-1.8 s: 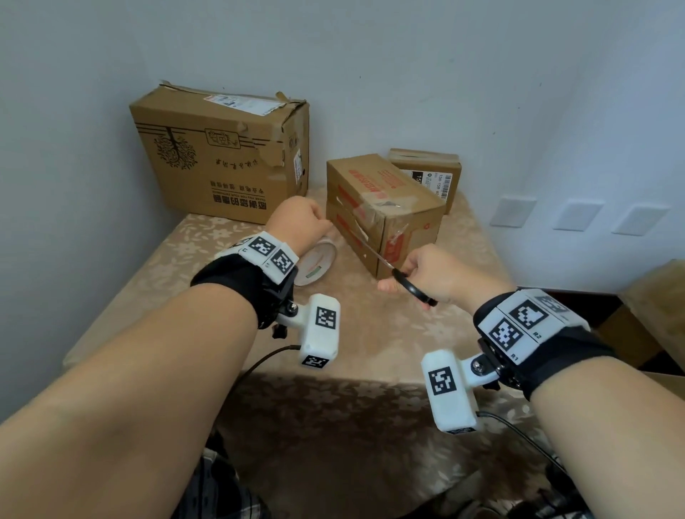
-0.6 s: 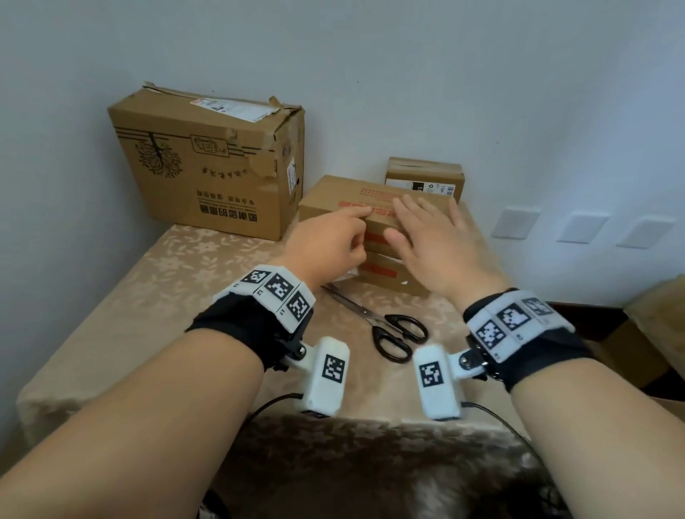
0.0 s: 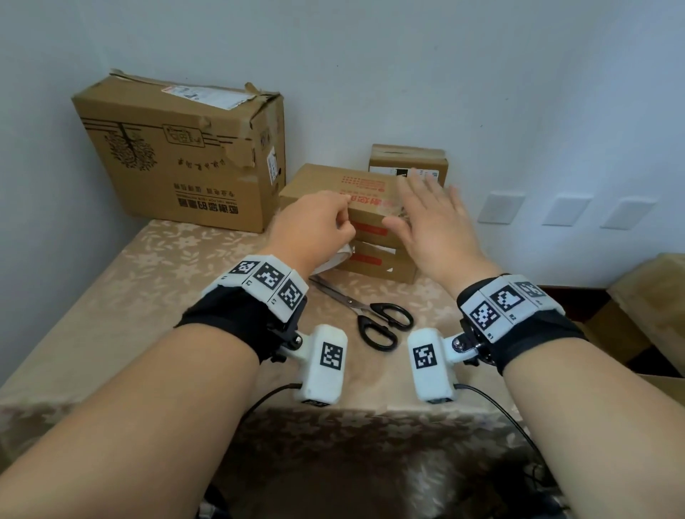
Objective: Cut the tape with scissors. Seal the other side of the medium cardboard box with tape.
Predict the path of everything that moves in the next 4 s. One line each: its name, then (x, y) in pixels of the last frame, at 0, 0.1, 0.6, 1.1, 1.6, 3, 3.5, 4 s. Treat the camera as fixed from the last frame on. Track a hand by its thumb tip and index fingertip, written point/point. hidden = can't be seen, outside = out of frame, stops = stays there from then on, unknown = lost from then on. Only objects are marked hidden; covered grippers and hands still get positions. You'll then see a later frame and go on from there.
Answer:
roll of clear tape: (336, 257) (335, 258) (316, 260) (326, 254) (292, 273) (245, 246) (219, 250) (192, 254)
left hand: (345, 221)/(344, 229) (344, 224)/(342, 231) (326, 222)/(326, 231) (343, 209)/(341, 214) (315, 221)/(309, 226) (271, 223)/(278, 221) (246, 268)/(232, 237) (395, 218)/(406, 195)
right hand: (386, 215)/(400, 177) (380, 221)/(385, 185) (394, 225)/(394, 189) (344, 224)/(346, 230) (318, 229)/(311, 234) (295, 223)/(301, 234) (370, 183)/(363, 181) (404, 226)/(405, 199)

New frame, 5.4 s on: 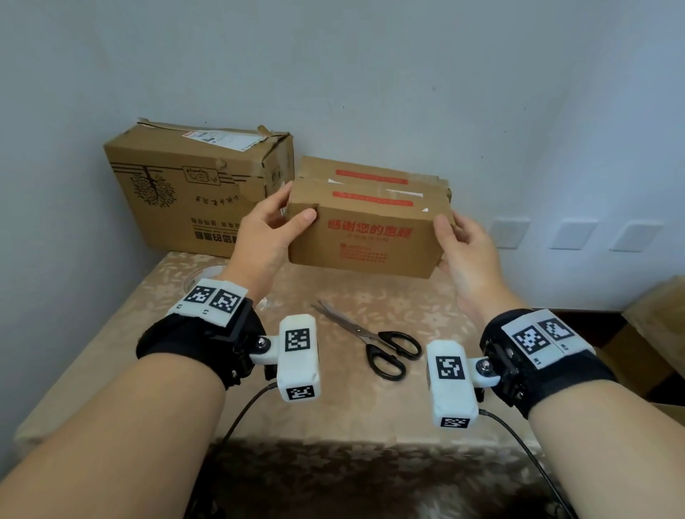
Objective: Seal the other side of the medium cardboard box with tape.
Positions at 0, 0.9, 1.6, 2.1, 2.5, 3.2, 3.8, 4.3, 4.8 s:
roll of clear tape: (203, 278) (203, 278) (203, 278) (203, 278) (203, 278) (203, 278) (203, 278) (198, 303) (259, 241)
medium cardboard box with red print: (368, 218) (363, 257) (355, 249) stops
left hand: (309, 210)/(293, 181) (330, 231)/(329, 251) (343, 234)/(351, 229) (352, 238)/(352, 235) (338, 227)/(333, 229) (326, 221)/(330, 220) (299, 226)/(306, 222) (235, 295)/(220, 305) (283, 245)/(284, 245)
right hand: (436, 210)/(435, 205) (355, 250)/(376, 220) (377, 250)/(364, 227) (366, 241)/(361, 235) (368, 250)/(359, 223) (358, 248)/(357, 221) (348, 248)/(343, 221) (315, 252)/(308, 233) (316, 217)/(316, 209)

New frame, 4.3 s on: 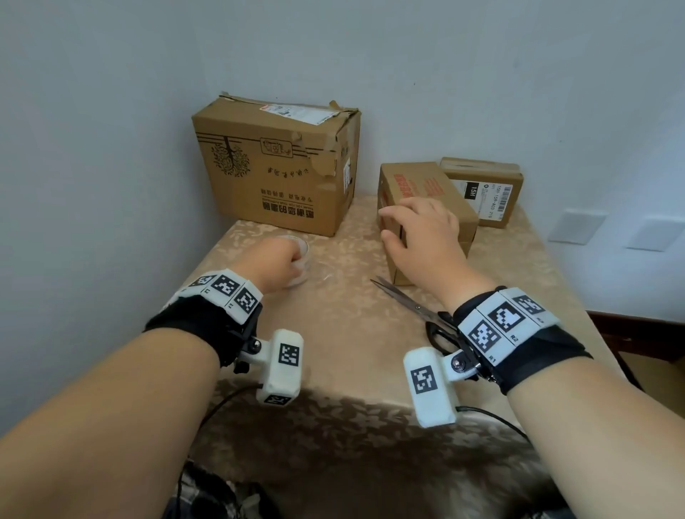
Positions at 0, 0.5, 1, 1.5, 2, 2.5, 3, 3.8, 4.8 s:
roll of clear tape: (291, 260) (365, 204) (355, 228) (377, 229) (386, 229) (360, 237) (373, 228) (371, 235) (358, 251)
left hand: (303, 263)/(291, 270) (359, 216)/(359, 217) (385, 189)/(380, 194) (392, 189)/(393, 192) (391, 183)/(392, 187) (380, 208)/(381, 210) (388, 192)/(389, 205) (395, 201)/(383, 214) (371, 215)/(374, 227)
right hand: (385, 227)/(378, 208) (394, 191)/(392, 184) (391, 187)/(395, 192) (412, 174)/(412, 179) (413, 172)/(408, 178) (415, 179)/(411, 184) (434, 194)/(434, 206) (416, 211)/(400, 196) (405, 205)/(407, 190)

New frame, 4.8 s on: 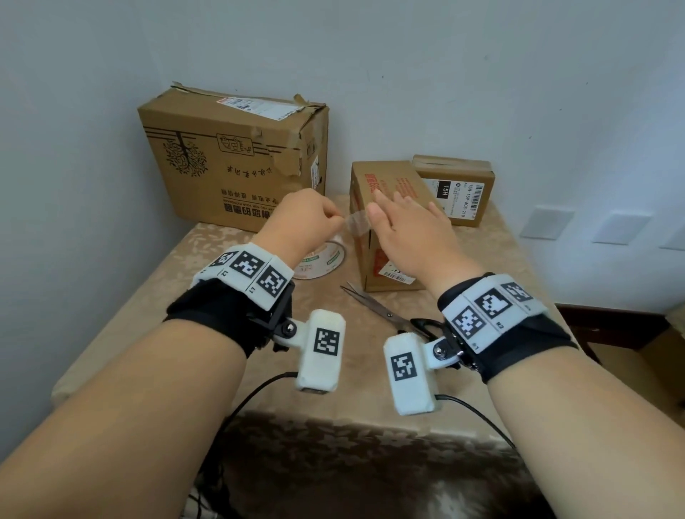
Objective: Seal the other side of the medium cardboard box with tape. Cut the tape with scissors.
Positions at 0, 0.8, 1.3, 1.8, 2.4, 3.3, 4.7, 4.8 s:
black-handled scissors: (399, 323) (399, 323) (399, 323) (399, 323) (399, 323) (410, 350) (408, 282) (404, 279)
roll of clear tape: (319, 258) (354, 277) (353, 281) (348, 262) (351, 274) (342, 262) stops
left hand: (337, 216)/(341, 229) (368, 236)/(365, 251) (372, 230)/(364, 247) (367, 216)/(365, 227) (368, 227)/(366, 243) (371, 242)/(346, 213) (362, 223)/(359, 231) (358, 227)/(359, 234)
right hand: (372, 205)/(375, 188) (378, 224)/(385, 195) (380, 226)/(389, 192) (388, 223)/(392, 192) (375, 225)/(388, 188) (405, 337)/(411, 315) (382, 265)/(395, 293) (376, 262)/(390, 292)

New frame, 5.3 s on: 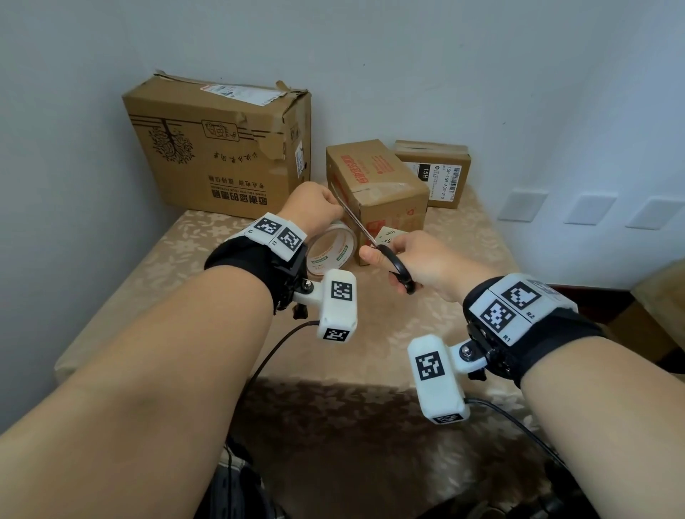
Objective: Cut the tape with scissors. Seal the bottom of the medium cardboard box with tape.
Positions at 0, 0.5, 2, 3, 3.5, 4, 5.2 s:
black-handled scissors: (379, 247) (371, 250) (355, 283) stops
roll of clear tape: (330, 248) (321, 254) (311, 246) (340, 230) (342, 247) (367, 231) (407, 272)
left hand: (338, 211)/(340, 217) (333, 215)/(333, 223) (317, 200)/(317, 208) (349, 170)/(354, 185) (367, 203)/(357, 210) (384, 179)/(367, 200) (400, 187)/(391, 193)
right hand: (354, 246)/(375, 263) (345, 246)/(373, 274) (353, 200)/(365, 171) (354, 195)/(356, 201) (366, 173)/(368, 179) (365, 155)/(364, 162) (395, 173)/(392, 170)

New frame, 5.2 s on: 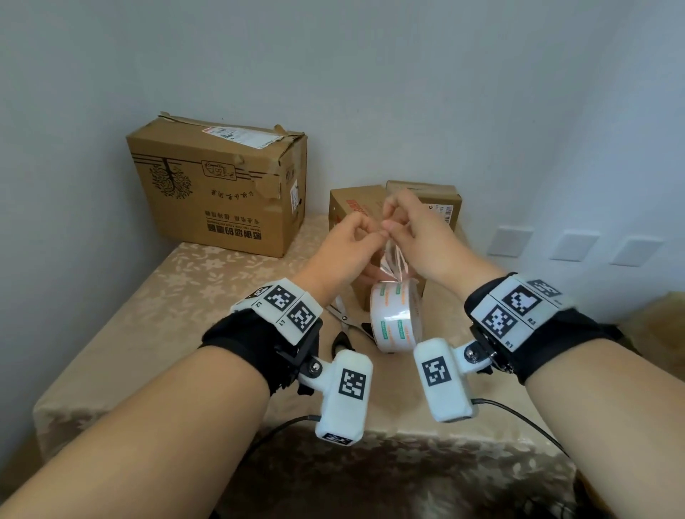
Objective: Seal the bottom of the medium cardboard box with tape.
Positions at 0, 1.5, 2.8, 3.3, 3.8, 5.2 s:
roll of clear tape: (396, 315) (390, 285) (381, 290) (378, 302) (378, 307) (326, 290)
left hand: (389, 233)/(381, 238) (359, 207)/(358, 215) (364, 237)/(370, 223) (371, 241)/(369, 227) (376, 255)/(370, 221) (331, 255)/(336, 241)
right hand: (384, 219)/(382, 216) (377, 239)/(387, 243) (369, 248)/(385, 256) (368, 256)/(384, 269) (373, 267)/(379, 274) (346, 354)/(358, 322)

